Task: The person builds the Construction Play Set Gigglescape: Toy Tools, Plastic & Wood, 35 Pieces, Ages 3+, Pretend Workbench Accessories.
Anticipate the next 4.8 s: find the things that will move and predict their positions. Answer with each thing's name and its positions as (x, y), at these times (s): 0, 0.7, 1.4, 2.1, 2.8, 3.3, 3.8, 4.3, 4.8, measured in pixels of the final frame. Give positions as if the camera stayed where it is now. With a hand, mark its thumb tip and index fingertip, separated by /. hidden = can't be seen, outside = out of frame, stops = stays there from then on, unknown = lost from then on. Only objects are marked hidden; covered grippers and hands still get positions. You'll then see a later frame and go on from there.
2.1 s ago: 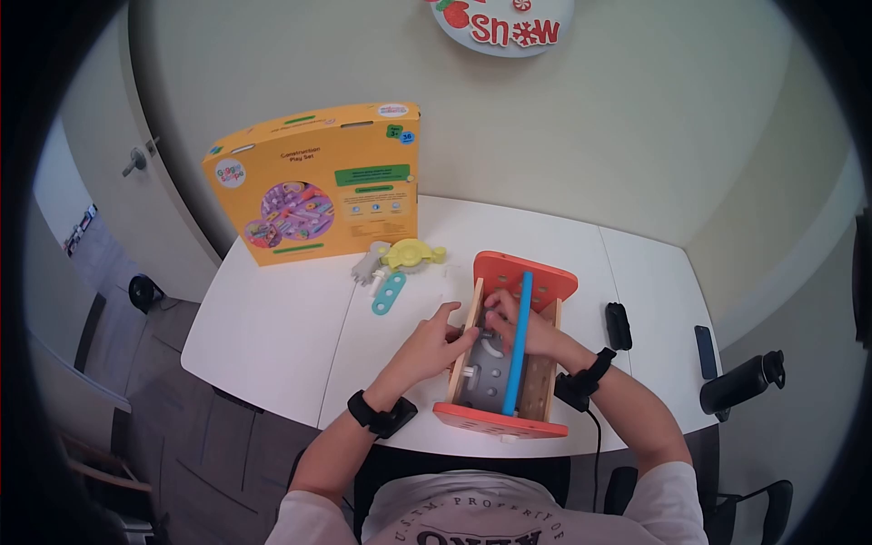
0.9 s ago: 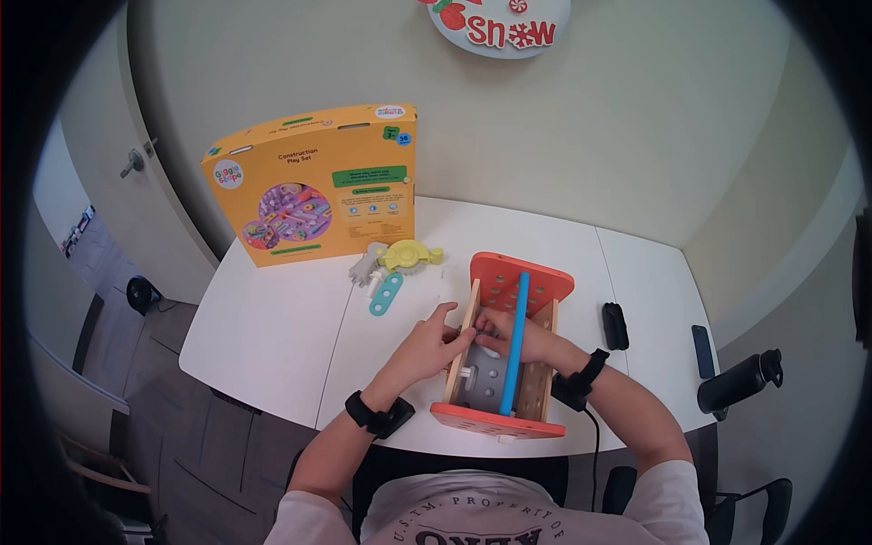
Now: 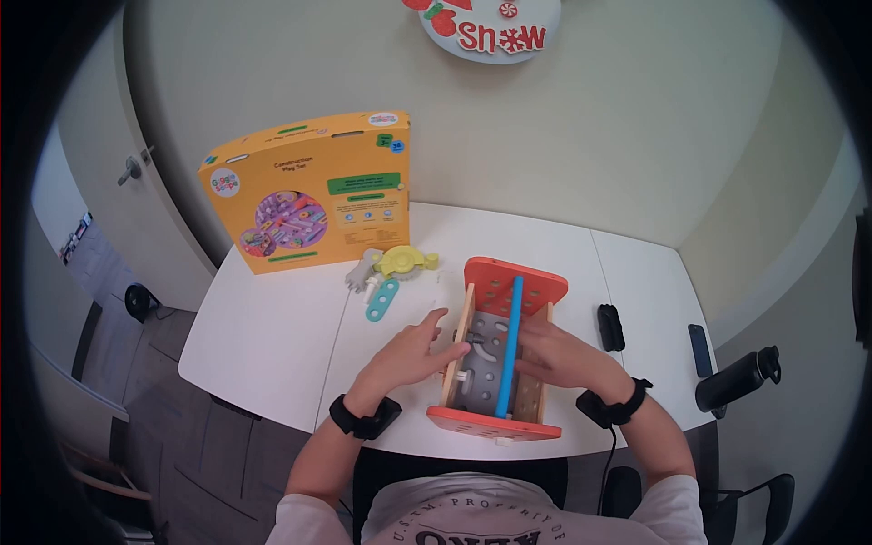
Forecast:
wooden toy toolbox workbench with orange ends: (497, 354) (510, 351) (522, 347) (512, 349) (515, 312) (517, 301) (515, 310) (514, 311) (508, 321)
left hand: (468, 347)/(440, 312) (450, 419)/(455, 403) (482, 375)/(436, 375) (436, 307)/(429, 328) (439, 310)/(435, 282) (430, 323)/(420, 272) (438, 366)/(425, 270) (455, 373)/(430, 273) (437, 388)/(421, 295)
right hand: (515, 366)/(507, 341) (541, 405)/(537, 395) (596, 339)/(602, 317) (594, 314)/(570, 330) (595, 336)/(585, 305) (597, 335)/(587, 312) (578, 367)/(580, 328) (573, 356)/(577, 325) (572, 350)/(575, 326)

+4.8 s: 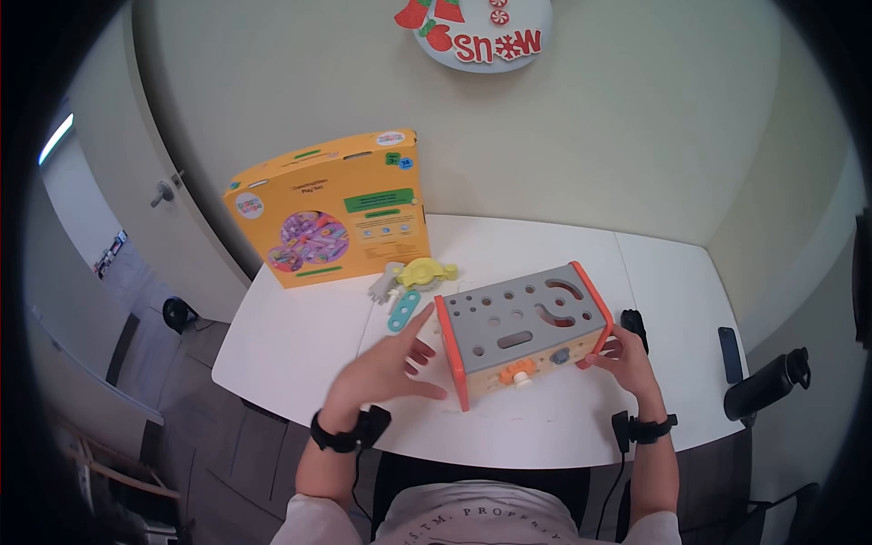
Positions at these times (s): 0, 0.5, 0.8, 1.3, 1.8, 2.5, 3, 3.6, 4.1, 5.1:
wooden toy toolbox workbench with orange ends: (523, 330) (524, 330) (523, 342) (523, 349) (524, 351) (526, 350) (527, 351) (528, 345) (524, 332) (534, 330)
yellow and gray toy circular saw: (416, 275) (421, 272) (420, 273) (429, 259) (472, 328) (494, 348) (495, 350) (495, 340) (488, 318) (488, 318)
white toy bolt: (395, 298) (395, 298) (395, 298) (395, 298) (395, 298) (395, 298) (395, 298) (395, 298) (389, 298) (453, 364)
left hand: (443, 394)/(429, 306) (392, 286)/(383, 275) (388, 285)/(384, 276) (417, 289)/(412, 256) (444, 333)/(450, 274) (452, 346)/(460, 289) (460, 351)/(467, 293) (462, 341)/(465, 282) (390, 307)/(389, 289) (450, 383)/(448, 351)
right hand: (588, 358)/(592, 333) (589, 354)/(592, 330) (591, 354)/(591, 334) (591, 358)/(590, 341) (591, 358)/(590, 342) (593, 358)/(588, 341) (591, 359)/(589, 345) (600, 346)/(601, 332) (598, 343)/(599, 333) (610, 345)/(616, 329)

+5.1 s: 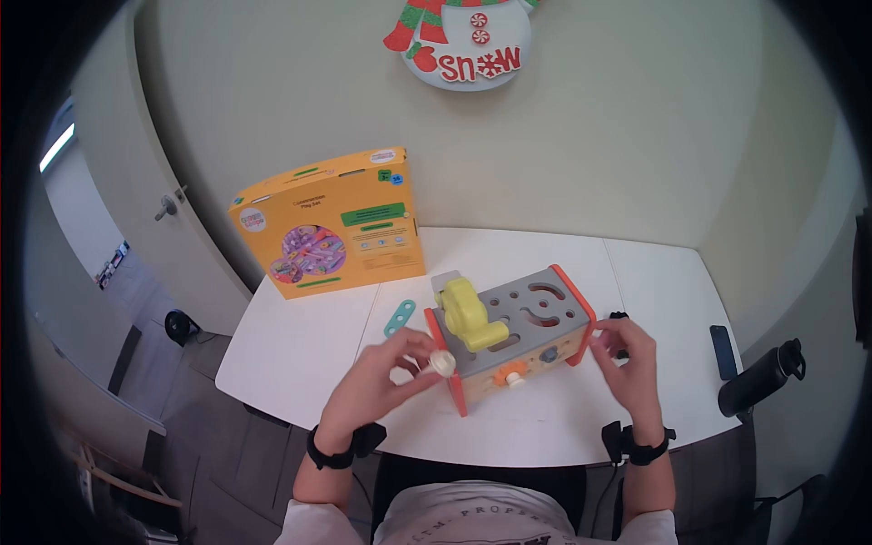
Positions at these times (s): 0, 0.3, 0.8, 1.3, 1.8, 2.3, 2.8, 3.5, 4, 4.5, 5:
white toy bolt: (441, 362) (510, 406) (531, 366) (583, 306) (581, 313) stops
left hand: (438, 378)/(435, 348) (501, 421)/(502, 397) (508, 405)/(503, 379) (467, 385)/(476, 365) stops
right hand: (591, 342)/(595, 327) (523, 411)/(515, 381) (538, 375)/(535, 347) (582, 313)/(584, 291) (577, 321)/(581, 301) (582, 316)/(585, 303) (571, 320)/(581, 304) (579, 323)/(583, 307) (584, 316)/(583, 304) stops

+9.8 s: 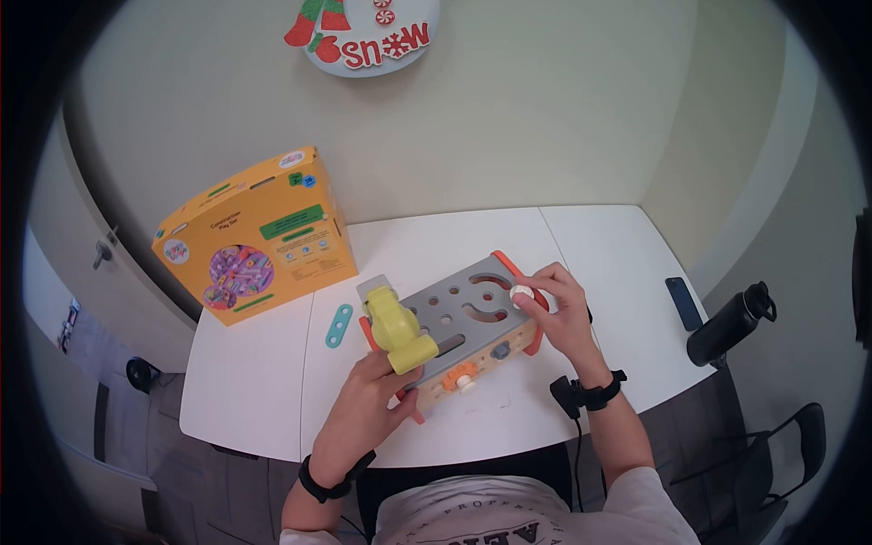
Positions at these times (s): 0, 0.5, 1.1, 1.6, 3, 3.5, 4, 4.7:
right hand: (521, 294)/(517, 281) (516, 299)/(511, 278) (517, 298)/(515, 282) (526, 298)/(516, 283) (517, 311)/(520, 270) (517, 312)/(521, 272) (508, 309)/(516, 269) (505, 309)/(522, 264)

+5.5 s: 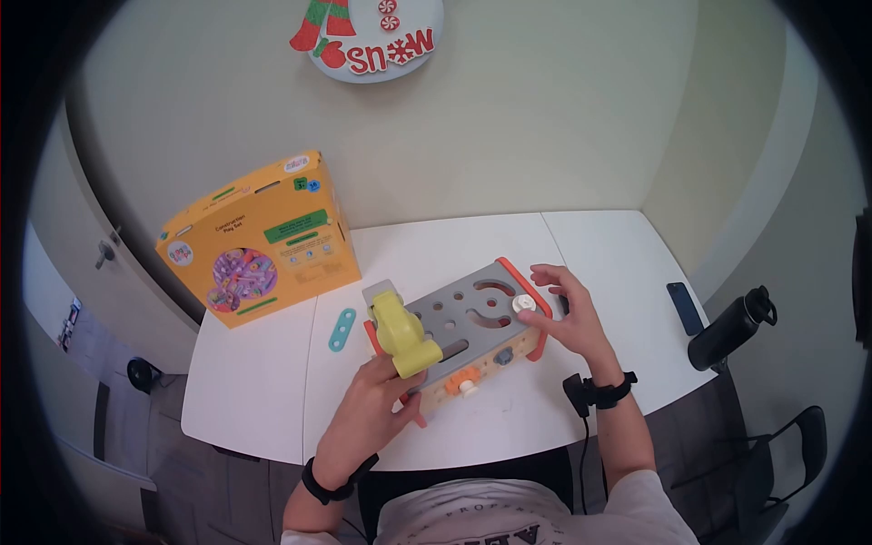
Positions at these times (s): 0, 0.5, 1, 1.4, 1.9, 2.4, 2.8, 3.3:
teal three-hole strip: (342, 330) (342, 330) (342, 330) (342, 330) (342, 330) (349, 326) (351, 350) (426, 359)
left hand: (415, 398)/(421, 374) (413, 397)/(420, 374) (413, 405)/(423, 373) (414, 407)/(433, 370) (345, 352)/(337, 333) (347, 344)/(338, 330) (339, 372)/(339, 353) (406, 383)/(410, 362)
right hand: (515, 317)/(534, 270) (517, 325)/(533, 273) (508, 336)/(522, 273) (515, 334)/(523, 274) (528, 311)/(535, 271) (533, 314)/(538, 274) (528, 319)/(531, 278) (538, 295)/(537, 273)

